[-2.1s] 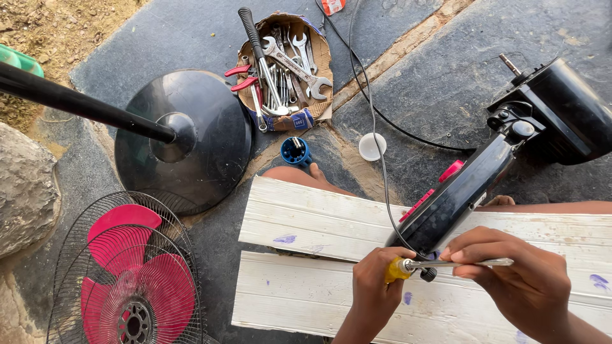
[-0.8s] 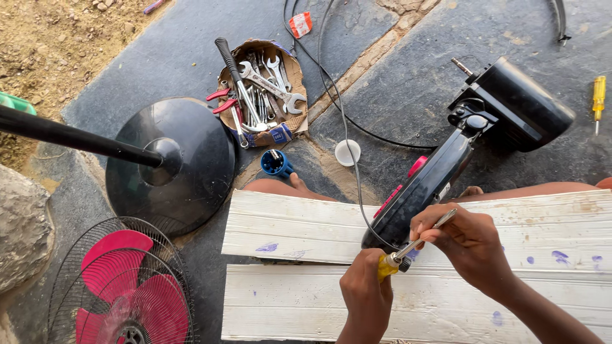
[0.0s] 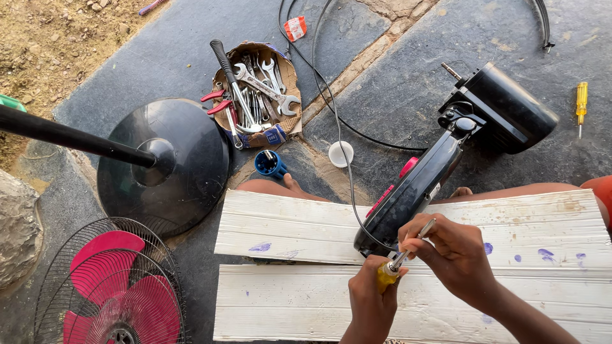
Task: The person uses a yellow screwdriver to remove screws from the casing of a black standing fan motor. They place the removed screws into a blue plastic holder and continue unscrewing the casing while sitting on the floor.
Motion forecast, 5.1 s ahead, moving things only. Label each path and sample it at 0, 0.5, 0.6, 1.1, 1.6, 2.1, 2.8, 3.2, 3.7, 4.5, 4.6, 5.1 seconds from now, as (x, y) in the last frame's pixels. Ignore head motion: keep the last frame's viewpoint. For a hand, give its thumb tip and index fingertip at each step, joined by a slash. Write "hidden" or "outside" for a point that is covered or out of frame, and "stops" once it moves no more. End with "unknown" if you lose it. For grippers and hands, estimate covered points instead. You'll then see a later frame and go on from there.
large yellow screwdriver: (392, 268) (397, 270) (397, 267) (382, 250) (394, 253) (392, 260) (391, 260) (391, 262) (389, 267) (350, 243) (341, 245) (350, 245)
left hand: (403, 268)/(389, 265) (413, 276)/(398, 269) (412, 275)/(398, 268) (392, 257)/(383, 251) (421, 278)/(391, 258) (410, 269)/(390, 257) (401, 277)/(400, 277) (407, 277)/(396, 267) (401, 279)/(400, 274) (358, 247)/(344, 237) (353, 248)/(342, 240) (360, 253)/(351, 249)
right hand: (409, 244)/(411, 242) (402, 229)/(398, 238) (403, 227)/(399, 239) (386, 213)/(381, 228) (438, 170)/(421, 198) (417, 186)/(403, 209) (423, 187)/(412, 212) (422, 194)/(407, 218) (410, 204)/(400, 230) (358, 234)/(357, 208) (364, 226)/(363, 194) (359, 235)/(361, 206)

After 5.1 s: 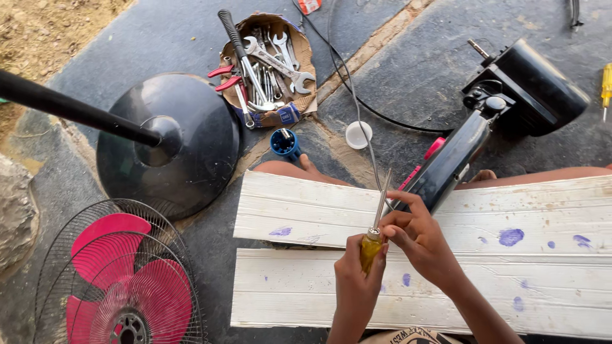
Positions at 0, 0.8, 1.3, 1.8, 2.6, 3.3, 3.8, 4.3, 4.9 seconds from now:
large yellow screwdriver: (373, 239) (488, 249) (490, 230) (486, 195) (477, 165) (467, 164) (463, 160) (458, 157) (463, 169)
black fan motor with neck casing: (476, 126) (506, 123) (490, 120) (499, 117) (518, 108) (505, 111) stops
left hand: (383, 248)/(372, 242) (451, 232)/(424, 166) (415, 222)/(403, 158) (413, 215)/(404, 151) (420, 211)/(408, 150) (415, 210)/(399, 152) stops
right hand: (386, 230)/(384, 199) (470, 257)/(478, 232) (483, 239)/(475, 214) (501, 203)/(493, 193) (510, 190)/(503, 185) (498, 192)/(498, 189) (499, 193)/(490, 181) (496, 192)/(486, 177) (494, 188)/(485, 184)

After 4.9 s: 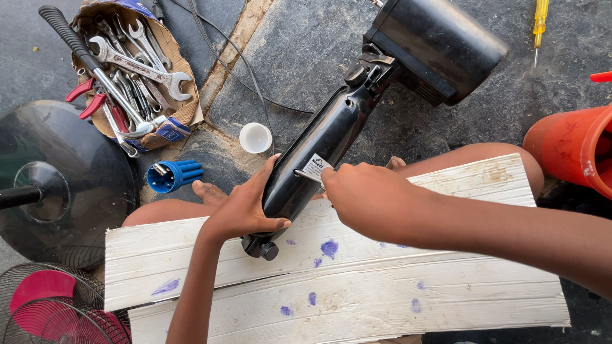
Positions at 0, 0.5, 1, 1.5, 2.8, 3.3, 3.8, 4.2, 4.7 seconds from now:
large yellow screwdriver: (318, 180) (305, 177) (319, 188) (325, 196) (321, 192) (320, 190) (317, 187) (318, 193) (314, 188)
black fan motor with neck casing: (348, 106) (347, 103) (338, 97) (334, 91) stops
left hand: (290, 226)/(274, 152) (288, 225)/(273, 153) (283, 220)/(271, 151) (274, 217)/(268, 147) stops
right hand: (350, 199)/(346, 192) (338, 220)/(323, 179) (357, 242)/(348, 208) (367, 250)/(363, 213) (362, 243)/(352, 208) (360, 243)/(353, 207) (355, 237)/(348, 202) (353, 248)/(346, 215) (351, 239)/(342, 208)

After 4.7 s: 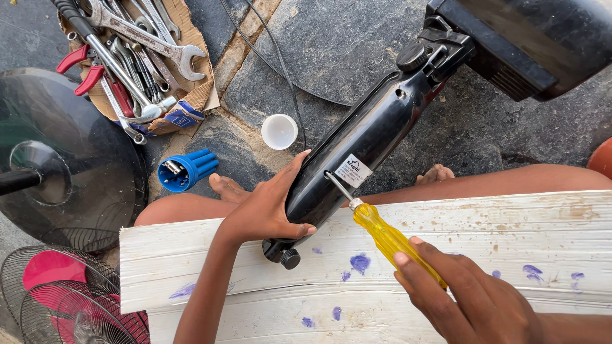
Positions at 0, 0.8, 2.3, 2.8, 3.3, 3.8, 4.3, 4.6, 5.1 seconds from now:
large yellow screwdriver: (367, 216) (372, 225) (399, 212) (397, 214) (398, 214) (400, 210) (410, 211) (411, 214) (413, 205)
left hand: (312, 232)/(305, 147) (315, 234)/(306, 149) (320, 226)/(310, 152) (322, 225)/(312, 148) (321, 225)/(311, 147) (354, 222)/(348, 161) (401, 222)/(411, 202) (405, 227)/(413, 209) (396, 216)/(405, 203)
right hand: (410, 281)/(406, 249) (416, 278)/(391, 235) (407, 235)/(406, 204) (385, 223)/(407, 230) (391, 231)/(416, 212) (391, 226)/(416, 205) (400, 226)/(430, 179) (395, 235)/(428, 184) (403, 225)/(427, 231)

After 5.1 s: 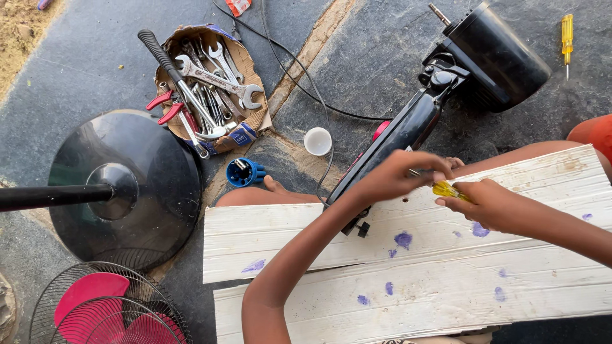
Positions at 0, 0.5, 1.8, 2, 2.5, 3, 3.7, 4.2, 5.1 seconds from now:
large yellow screwdriver: (443, 189) (445, 188) (444, 187) (446, 185) (436, 174) (428, 160) (432, 164) (440, 163) (431, 163)
black fan motor with neck casing: (427, 103) (430, 105) (427, 102) (427, 101) (406, 90) (387, 87) stops
left hand: (437, 176)/(441, 167) (380, 130)/(384, 120) (388, 135)/(387, 132) (391, 136)/(388, 126) (383, 130)/(373, 117) (368, 127)/(362, 117) (372, 132)/(358, 115) (374, 126)/(358, 103) (398, 157)/(391, 155)
right hand: (438, 203)/(458, 213) (444, 202)/(457, 206) (432, 191)/(444, 194) (431, 189)/(441, 185) (425, 179)/(446, 166) (409, 171)/(428, 168) (414, 161)/(423, 161) (420, 145)/(428, 151) (429, 173)/(438, 172)

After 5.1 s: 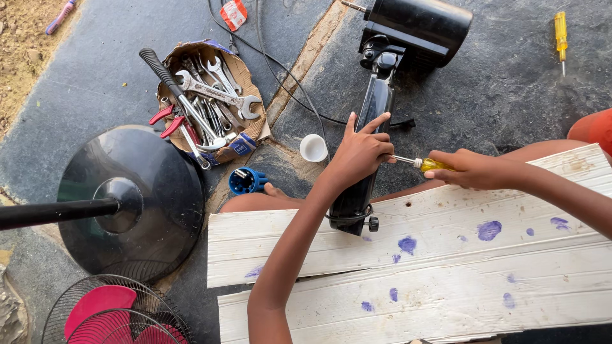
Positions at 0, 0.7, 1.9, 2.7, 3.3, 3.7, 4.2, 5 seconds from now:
right hand: (427, 176)/(437, 175) (428, 176)/(441, 165) (430, 181)/(443, 168) (427, 177)/(442, 168) (435, 174)/(446, 168) (450, 170)/(451, 166) (451, 177)/(457, 163) (452, 175)/(453, 161)

